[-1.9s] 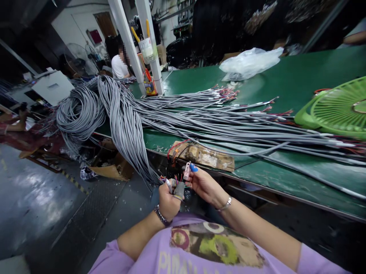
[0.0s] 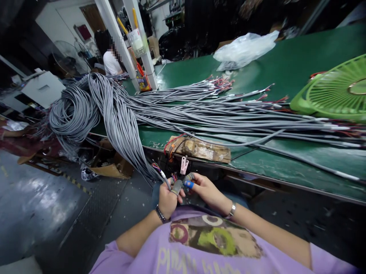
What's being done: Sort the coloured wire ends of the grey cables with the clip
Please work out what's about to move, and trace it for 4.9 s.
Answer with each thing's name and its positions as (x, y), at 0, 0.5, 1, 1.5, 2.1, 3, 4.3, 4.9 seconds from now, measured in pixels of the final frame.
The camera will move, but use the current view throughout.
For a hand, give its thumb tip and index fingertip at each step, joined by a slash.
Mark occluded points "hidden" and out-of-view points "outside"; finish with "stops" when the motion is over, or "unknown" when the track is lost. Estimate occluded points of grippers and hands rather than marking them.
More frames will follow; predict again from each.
right hand: (186, 183)/(187, 185) (188, 176)/(187, 180) (184, 183)/(188, 186) (182, 183)/(184, 185) (185, 178)/(188, 185) (187, 158)/(181, 164) (189, 158)/(181, 163) (187, 160)/(182, 166)

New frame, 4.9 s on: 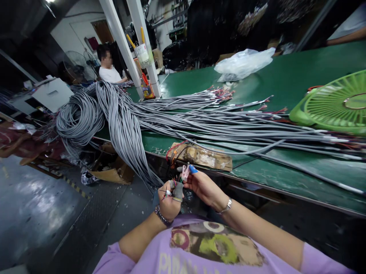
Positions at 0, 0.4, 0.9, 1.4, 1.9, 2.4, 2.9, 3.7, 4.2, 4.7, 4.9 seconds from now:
grey cable with coloured wire ends: (176, 190) (176, 189) (170, 189) (188, 201) (185, 202) (179, 196) (180, 197) (182, 197) (178, 194) (181, 197) (180, 197)
left hand: (182, 186)/(180, 191) (183, 187)/(183, 191) (174, 183)/(182, 187) (192, 208)/(198, 201) (179, 193)/(183, 188) (183, 190)/(185, 190) (185, 197)/(181, 198) (192, 199)/(188, 201) (181, 189)/(180, 193) (186, 195)/(185, 200) (185, 193)/(184, 200)
right hand: (189, 167)/(184, 172) (188, 166)/(183, 168) (193, 170)/(189, 176) (190, 203)/(190, 199) (184, 203)/(184, 211) (180, 204)/(185, 210) (181, 198)/(187, 196) (185, 192)/(189, 194) (186, 193)/(188, 200) (183, 190)/(185, 193) (184, 190)/(185, 192)

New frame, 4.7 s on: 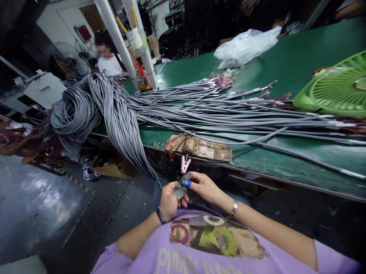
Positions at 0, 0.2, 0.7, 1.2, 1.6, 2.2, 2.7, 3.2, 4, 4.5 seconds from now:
left hand: (186, 187)/(184, 192) (185, 185)/(184, 191) (189, 191)/(187, 196) (186, 189)/(184, 193) (183, 184)/(181, 190) (181, 182)/(180, 185) (183, 181)/(182, 183) (185, 184)/(183, 189) (184, 180)/(183, 183) (183, 183)/(181, 189)
right hand: (182, 182)/(185, 185) (183, 182)/(184, 184) (182, 181)/(186, 185) (182, 184)/(185, 184) (185, 179)/(187, 183) (189, 160)/(185, 170) (188, 156)/(182, 163) (189, 158)/(184, 165) (189, 158)/(184, 165) (188, 162)/(184, 166)

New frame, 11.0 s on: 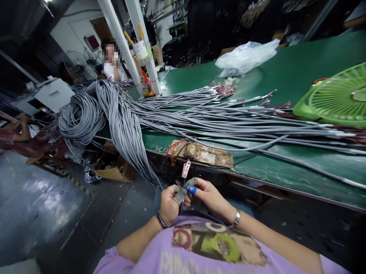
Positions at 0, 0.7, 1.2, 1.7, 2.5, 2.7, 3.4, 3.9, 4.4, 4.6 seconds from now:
left hand: (186, 189)/(187, 197) (181, 182)/(181, 189) (184, 184)/(182, 191) (195, 199)/(192, 204) (186, 191)/(188, 197) (181, 188)/(182, 193) (177, 185)/(178, 188) (184, 181)/(183, 186) (184, 186)/(183, 192) (183, 188)/(182, 194)
right hand: (188, 187)/(189, 191) (189, 162)/(183, 169) (190, 165)/(185, 173) (185, 192)/(190, 195) (183, 185)/(187, 191) (184, 186)/(187, 190) (194, 175)/(191, 180) (190, 163)/(183, 171) (192, 163)/(185, 171) (192, 164)/(189, 173)

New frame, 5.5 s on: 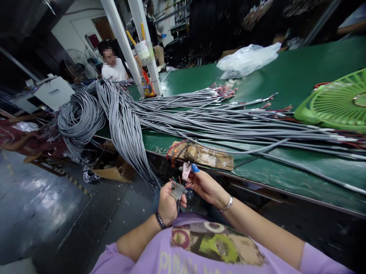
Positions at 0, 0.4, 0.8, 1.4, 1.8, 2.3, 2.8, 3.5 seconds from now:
left hand: (182, 186)/(182, 191) (189, 194)/(187, 198) (187, 194)/(186, 197) (190, 195)/(189, 200) (178, 188)/(178, 191) (178, 188)/(178, 191) (177, 188)/(177, 191) (178, 189)/(180, 194)
right hand: (191, 167)/(186, 172) (185, 187)/(190, 190) (192, 186)/(192, 191) (186, 192)/(189, 194) (184, 188)/(188, 190) (182, 185)/(185, 187) (182, 183)/(184, 187) (181, 187)/(183, 189)

